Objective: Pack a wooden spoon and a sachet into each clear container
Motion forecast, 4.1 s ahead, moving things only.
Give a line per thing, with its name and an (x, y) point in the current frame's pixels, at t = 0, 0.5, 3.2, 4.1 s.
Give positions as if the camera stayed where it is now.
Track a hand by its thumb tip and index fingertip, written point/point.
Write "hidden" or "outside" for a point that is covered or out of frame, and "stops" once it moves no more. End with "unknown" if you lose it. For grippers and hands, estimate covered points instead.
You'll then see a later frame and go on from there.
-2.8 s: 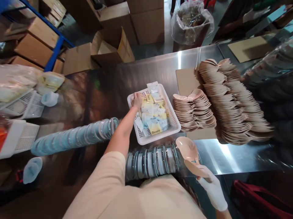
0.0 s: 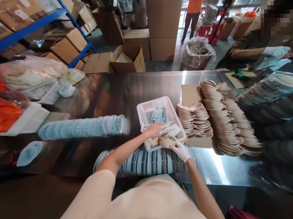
tan wooden spoon: (169, 143) (170, 142) (197, 191) (181, 161)
left hand: (164, 135)/(166, 126) (163, 126)/(165, 127) (175, 171)/(179, 167) (175, 166)/(178, 163)
right hand: (170, 146)/(170, 143) (170, 145)/(170, 143) (201, 191)/(202, 179) (179, 166)/(181, 156)

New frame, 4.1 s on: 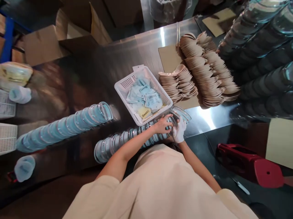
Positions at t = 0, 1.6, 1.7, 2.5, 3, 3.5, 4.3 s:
row of nested clear containers: (141, 136) (140, 135) (140, 135) (140, 135) (139, 135) (138, 135) (149, 134)
tan wooden spoon: hidden (182, 98) (182, 97) (180, 113) (158, 126) hidden hidden
small sachet: hidden (146, 100) (148, 103) (172, 116) hidden hidden hidden
left hand: (170, 129)/(172, 126) (146, 102)/(145, 102) (147, 104)/(148, 103) (177, 123)/(172, 111) (160, 137)/(159, 118) (161, 136)/(163, 122) (114, 137)/(108, 140)
right hand: (173, 127)/(174, 119) (179, 104)/(179, 103) (180, 101)/(180, 102) (184, 113)/(180, 109) (161, 129)/(158, 122) (172, 122)/(171, 115) (193, 118)/(192, 113)

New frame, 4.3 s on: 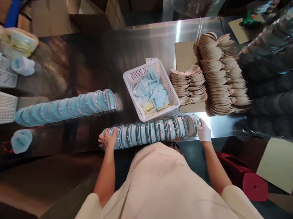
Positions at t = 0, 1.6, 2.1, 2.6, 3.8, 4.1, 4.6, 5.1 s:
tan wooden spoon: hidden (171, 129) (173, 130) (168, 141) (161, 130) hidden hidden hidden
small sachet: hidden (172, 113) (177, 118) (177, 133) (163, 128) (165, 129) hidden hidden
left hand: (115, 128)/(108, 129) (169, 115)/(169, 114) (172, 124)/(171, 114) (158, 133)/(166, 125) (162, 137)/(163, 121) (163, 137)/(165, 127) (164, 137)/(167, 132) (165, 137)/(168, 131)
right hand: (196, 124)/(196, 118) (181, 130)/(180, 126) (179, 123)/(176, 117) unknown

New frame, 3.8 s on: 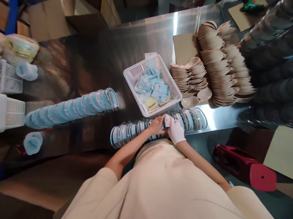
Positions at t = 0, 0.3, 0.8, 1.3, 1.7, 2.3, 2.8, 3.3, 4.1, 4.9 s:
tan wooden spoon: (197, 99) (197, 99) (197, 99) (197, 99) (198, 97) (191, 122) (177, 138) (176, 141) (174, 141) (164, 129)
small sachet: hidden hidden hidden hidden hidden (154, 90) (170, 128) (171, 144) (167, 147) hidden
left hand: (167, 131)/(167, 115) (167, 131)/(169, 121) (168, 131)/(171, 126) (169, 131)/(172, 125) (170, 132)/(170, 128) (157, 92)/(155, 91) (170, 125)/(175, 131) (174, 150)/(172, 129) (159, 135)/(161, 131) (159, 136)/(163, 129)
right hand: (170, 126)/(171, 119) (173, 131)/(174, 127) (171, 130)/(171, 131) (176, 126)/(176, 127) (196, 103)/(192, 102) (193, 129)/(196, 124) (179, 148)/(182, 144) (180, 140)/(181, 136) (174, 142)/(182, 134) (166, 132)/(166, 126)

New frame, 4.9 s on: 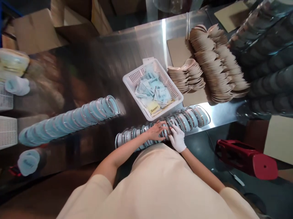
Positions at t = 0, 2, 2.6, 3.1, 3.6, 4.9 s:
tan wooden spoon: hidden (191, 94) (191, 94) (191, 94) (189, 93) (155, 146)
small sachet: hidden hidden hidden hidden (159, 96) (160, 125)
left hand: (164, 139)/(167, 131) (161, 134)/(160, 121) (155, 141)/(157, 136) (155, 140)/(158, 134) (161, 101)/(157, 99) (155, 126)/(156, 130)

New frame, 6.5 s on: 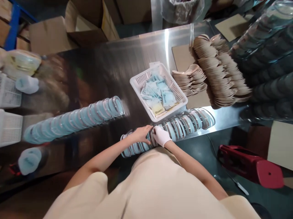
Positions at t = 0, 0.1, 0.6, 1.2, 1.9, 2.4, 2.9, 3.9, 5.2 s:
row of nested clear containers: (169, 130) (169, 129) (169, 129) (169, 129) (164, 132) (163, 131) (163, 130) (163, 130) (165, 130)
tan wooden spoon: hidden hidden (190, 93) (181, 137) (151, 142) hidden hidden hidden hidden
small sachet: hidden hidden hidden (184, 121) (145, 144) hidden hidden hidden hidden
left hand: (150, 142)/(153, 128) (158, 122)/(157, 119) (162, 101)/(162, 104) (180, 122)/(178, 120) (143, 146)/(145, 130) (142, 147)/(144, 129) (169, 101)/(163, 102) unknown
right hand: (153, 133)/(153, 131) (161, 126)/(159, 125) (189, 93)/(189, 95) (187, 142)/(188, 139) (151, 145)/(155, 135) (147, 141)/(145, 135) (178, 118)/(177, 114) (182, 142)/(185, 138) (135, 141)/(133, 133)

